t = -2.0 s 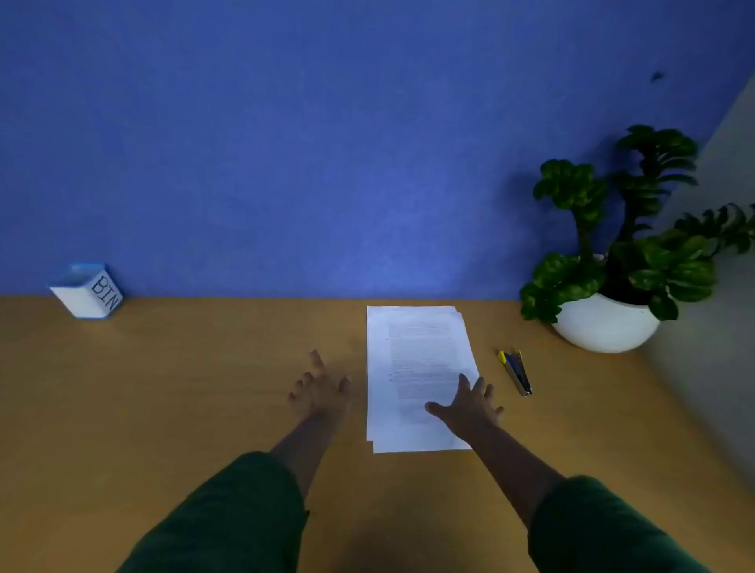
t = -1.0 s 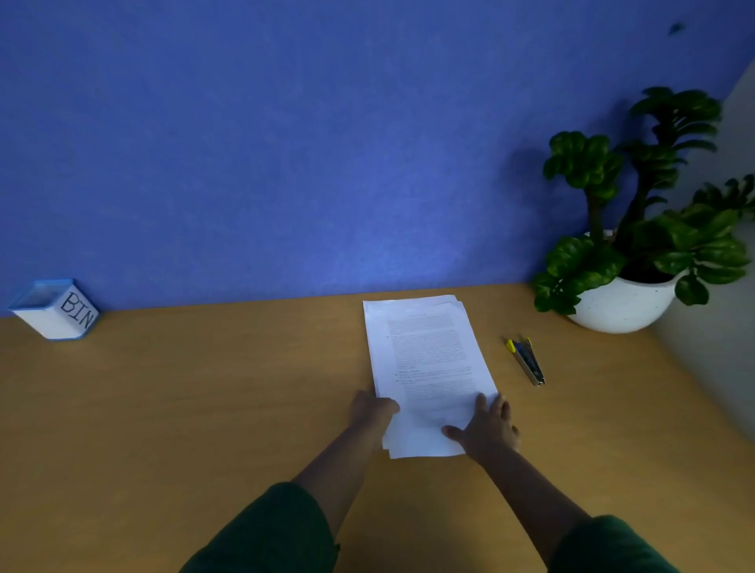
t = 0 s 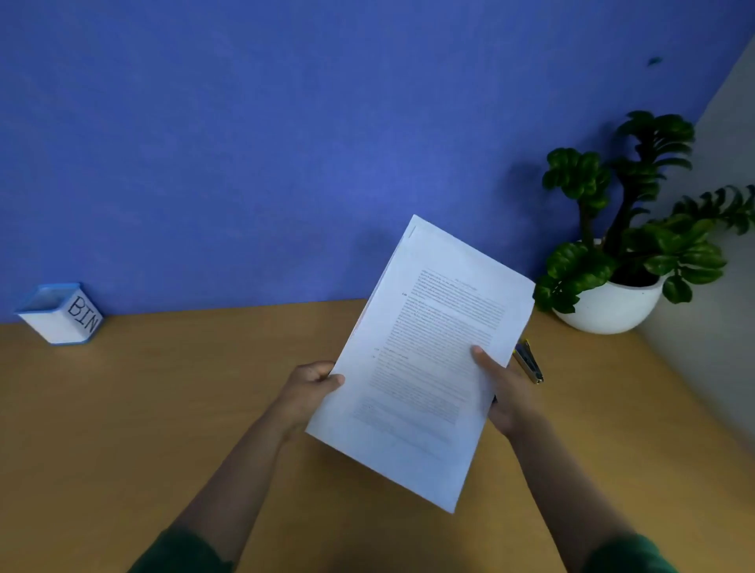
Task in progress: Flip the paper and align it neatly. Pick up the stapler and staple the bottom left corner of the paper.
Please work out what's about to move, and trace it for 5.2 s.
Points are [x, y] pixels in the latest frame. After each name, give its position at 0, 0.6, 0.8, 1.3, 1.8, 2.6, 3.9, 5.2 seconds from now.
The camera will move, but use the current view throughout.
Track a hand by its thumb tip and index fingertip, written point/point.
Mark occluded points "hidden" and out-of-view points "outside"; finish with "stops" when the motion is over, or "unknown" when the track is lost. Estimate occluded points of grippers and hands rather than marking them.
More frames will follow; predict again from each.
stack of white printed paper: [425, 354] [422, 354] [415, 336] [363, 291] [364, 384] [364, 382] [362, 383] [336, 394]
small metal stapler with yellow tips: [528, 360] [528, 360] [528, 360] [528, 360] [528, 360] [524, 357] [433, 425] [375, 469]
left hand: [341, 376]/[353, 376] [362, 303]/[367, 301] [370, 273]/[373, 272] [362, 282]/[363, 275] [390, 445]/[389, 456] [401, 458]/[394, 431] [396, 453]/[391, 437] [370, 486]/[338, 418]
right hand: [469, 351]/[463, 341] [461, 347]/[457, 340] [459, 335]/[455, 329] [465, 369]/[465, 366] [486, 390]/[484, 384] [532, 376]/[547, 370] [425, 410]/[418, 414] [371, 472]/[369, 457]

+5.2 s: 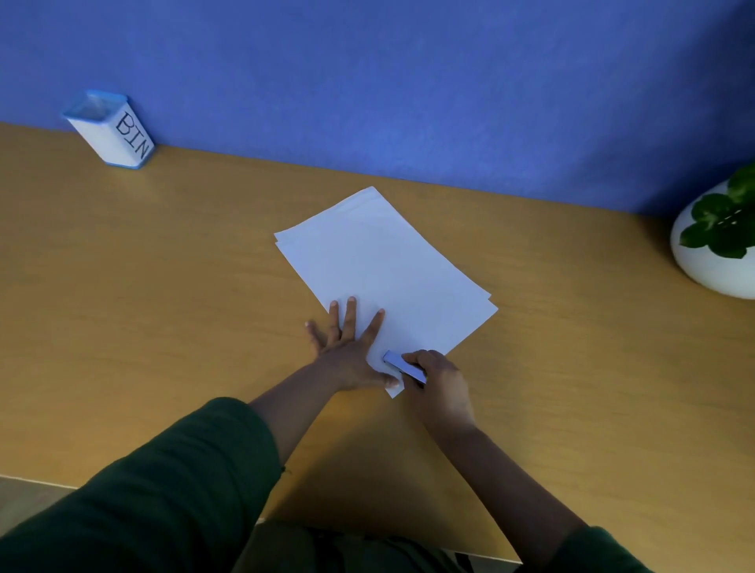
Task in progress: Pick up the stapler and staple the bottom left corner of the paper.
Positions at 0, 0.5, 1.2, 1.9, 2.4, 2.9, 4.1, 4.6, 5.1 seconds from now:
small metal stapler with yellow tips: [408, 369] [415, 371] [416, 372] [414, 364] [408, 368] [420, 358] [417, 371] [403, 369] [455, 357]
left hand: [399, 381]/[379, 309] [398, 384]/[379, 310] [399, 391]/[379, 310] [398, 392]/[379, 310] [397, 395]/[381, 310] [395, 391]/[379, 310] [398, 390]/[378, 309] [396, 395]/[380, 310] [427, 365]/[379, 300]
right hand: [403, 370]/[404, 355] [410, 373]/[413, 357] [410, 371]/[413, 356] [404, 365]/[410, 352] [404, 367]/[406, 354] [409, 354]/[415, 348] [412, 372]/[413, 360] [398, 371]/[399, 357] [448, 349]/[453, 341]

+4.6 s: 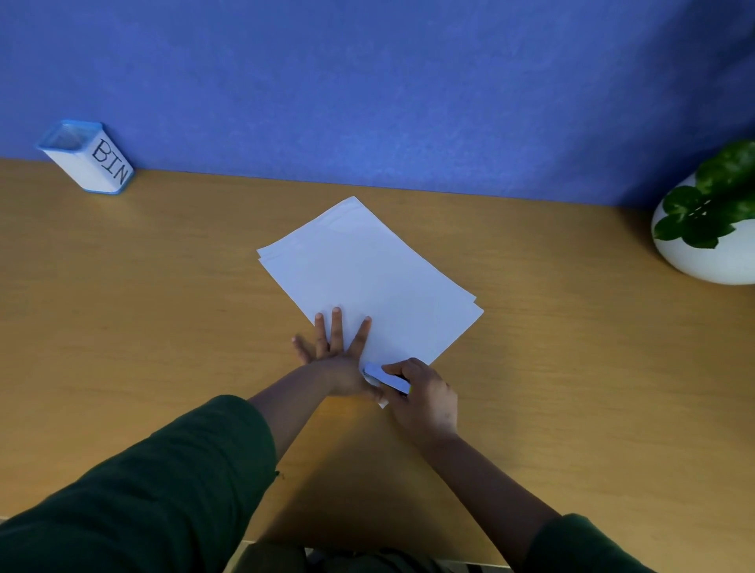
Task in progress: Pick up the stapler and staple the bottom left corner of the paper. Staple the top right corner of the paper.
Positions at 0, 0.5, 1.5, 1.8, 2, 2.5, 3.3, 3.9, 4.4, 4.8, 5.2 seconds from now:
stack of white printed paper: [367, 293] [355, 288] [359, 293] [376, 299] [380, 304] [375, 300] stops
small metal stapler with yellow tips: [389, 379] [441, 363] [465, 362] [475, 355] [487, 347] [486, 339] [473, 327] [470, 325] [465, 318] [466, 314] [481, 327]
left hand: [387, 405]/[367, 320] [417, 373]/[366, 310] [332, 303]/[266, 266] [370, 359]/[301, 316] [383, 357]/[324, 308] [460, 331]/[468, 282] [462, 341]/[472, 283] [456, 339]/[472, 285] [451, 335]/[471, 286] [451, 337]/[471, 286] [448, 344]/[472, 284]
right hand: [387, 380]/[387, 366] [435, 355]/[440, 347] [457, 354]/[464, 348] [474, 350]/[479, 342] [489, 344]/[498, 333] [483, 342]/[480, 356] [474, 331]/[477, 336] [466, 338]/[479, 336] [452, 329]/[467, 325] [454, 324]/[467, 321] [480, 326]/[479, 336]

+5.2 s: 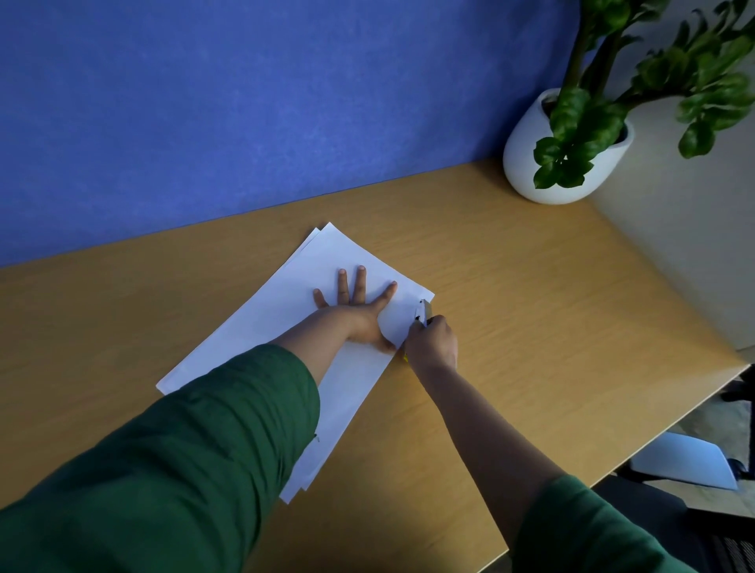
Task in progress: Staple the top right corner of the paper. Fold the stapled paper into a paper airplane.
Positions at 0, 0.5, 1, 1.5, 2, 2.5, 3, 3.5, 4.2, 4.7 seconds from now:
stack of white printed paper: [297, 338] [297, 338] [297, 338] [297, 338] [297, 338] [297, 338] [297, 338] [302, 350] [305, 370] [305, 378]
small metal stapler with yellow tips: [421, 319] [407, 314] [427, 320] [410, 317] [413, 324] [443, 335] [446, 327] [494, 313] [533, 320] [515, 309]
left hand: [398, 350]/[393, 280] [396, 344]/[393, 281] [396, 350]/[391, 280] [399, 351]/[393, 280] [400, 351]/[393, 280] [394, 350]/[391, 278] [409, 354]/[379, 305] [402, 355]/[379, 301] [412, 372]/[381, 310] [424, 386]/[384, 317]
right hand: [421, 320]/[421, 328] [400, 332]/[412, 322] [427, 322]/[421, 326] [411, 324]/[415, 325] [410, 323]/[404, 334] [437, 332]/[435, 339] [430, 326]/[434, 333] [481, 310]/[488, 324] [462, 301]/[462, 283] [417, 345]/[421, 333]

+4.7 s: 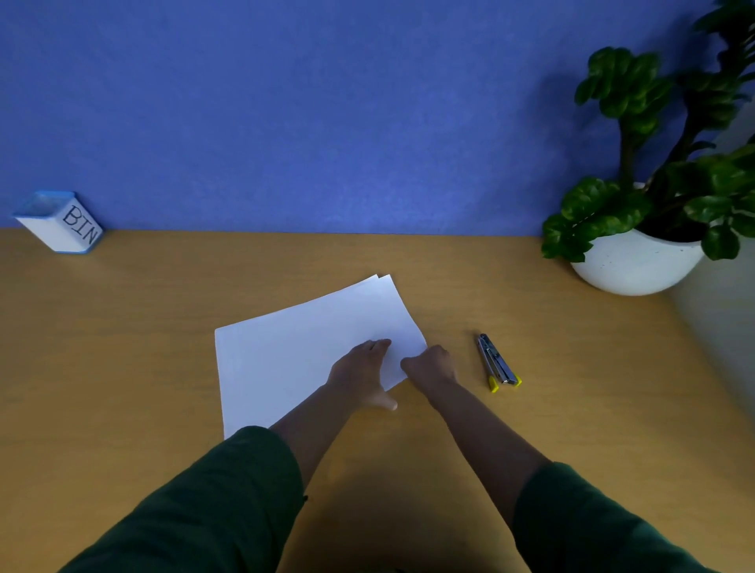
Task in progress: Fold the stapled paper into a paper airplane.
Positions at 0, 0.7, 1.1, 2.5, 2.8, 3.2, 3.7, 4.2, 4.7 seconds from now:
stack of white printed paper: [316, 363] [315, 359] [327, 354] [324, 342] [324, 342] [326, 342] [329, 341] [320, 333] [391, 284]
left hand: [398, 403]/[389, 335] [377, 336]/[384, 323] [378, 325]/[393, 315] [384, 323]/[399, 313] [385, 322]/[399, 308] [388, 324]/[404, 316] [397, 312]/[402, 317] [392, 299]/[397, 289] [397, 241]/[399, 249]
right hand: [407, 367]/[420, 363] [415, 323]/[398, 335] [398, 316]/[398, 313] [411, 317]/[409, 326] [407, 314]/[412, 323] [413, 314]/[414, 323] [417, 313]/[417, 321] [426, 322]/[420, 319] [467, 323]/[459, 323]

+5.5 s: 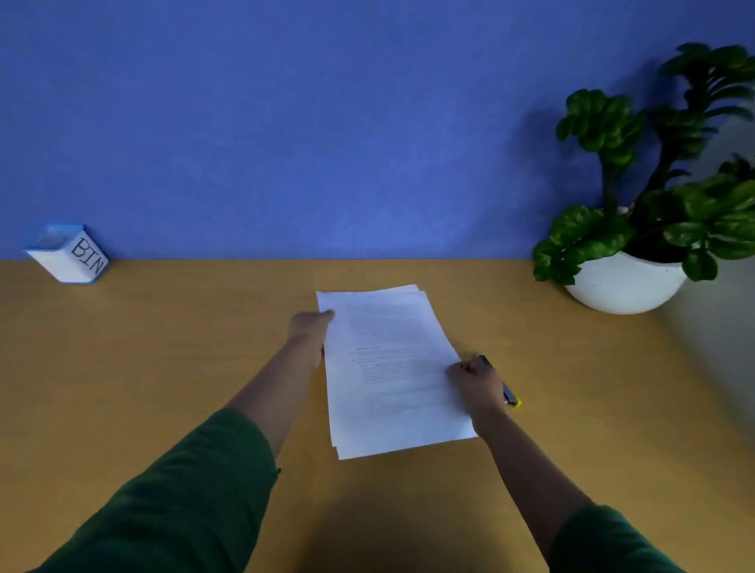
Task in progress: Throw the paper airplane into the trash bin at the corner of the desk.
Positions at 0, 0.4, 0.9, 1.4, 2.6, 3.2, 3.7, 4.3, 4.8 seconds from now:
left hand: [336, 313]/[334, 323] [326, 351]/[321, 351] [304, 358]/[298, 347] [218, 344]/[220, 335] [74, 332]/[80, 309] [72, 327]/[80, 304] [66, 328]/[83, 311] [141, 348]/[150, 331] [283, 364]/[276, 342]
right hand: [459, 372]/[468, 381] [451, 374]/[447, 388] [385, 342]/[385, 347] [291, 318]/[291, 321] [49, 222]/[44, 223] [69, 222]/[63, 227] [100, 249]/[106, 255] [254, 313]/[251, 320] [369, 334]/[369, 343]

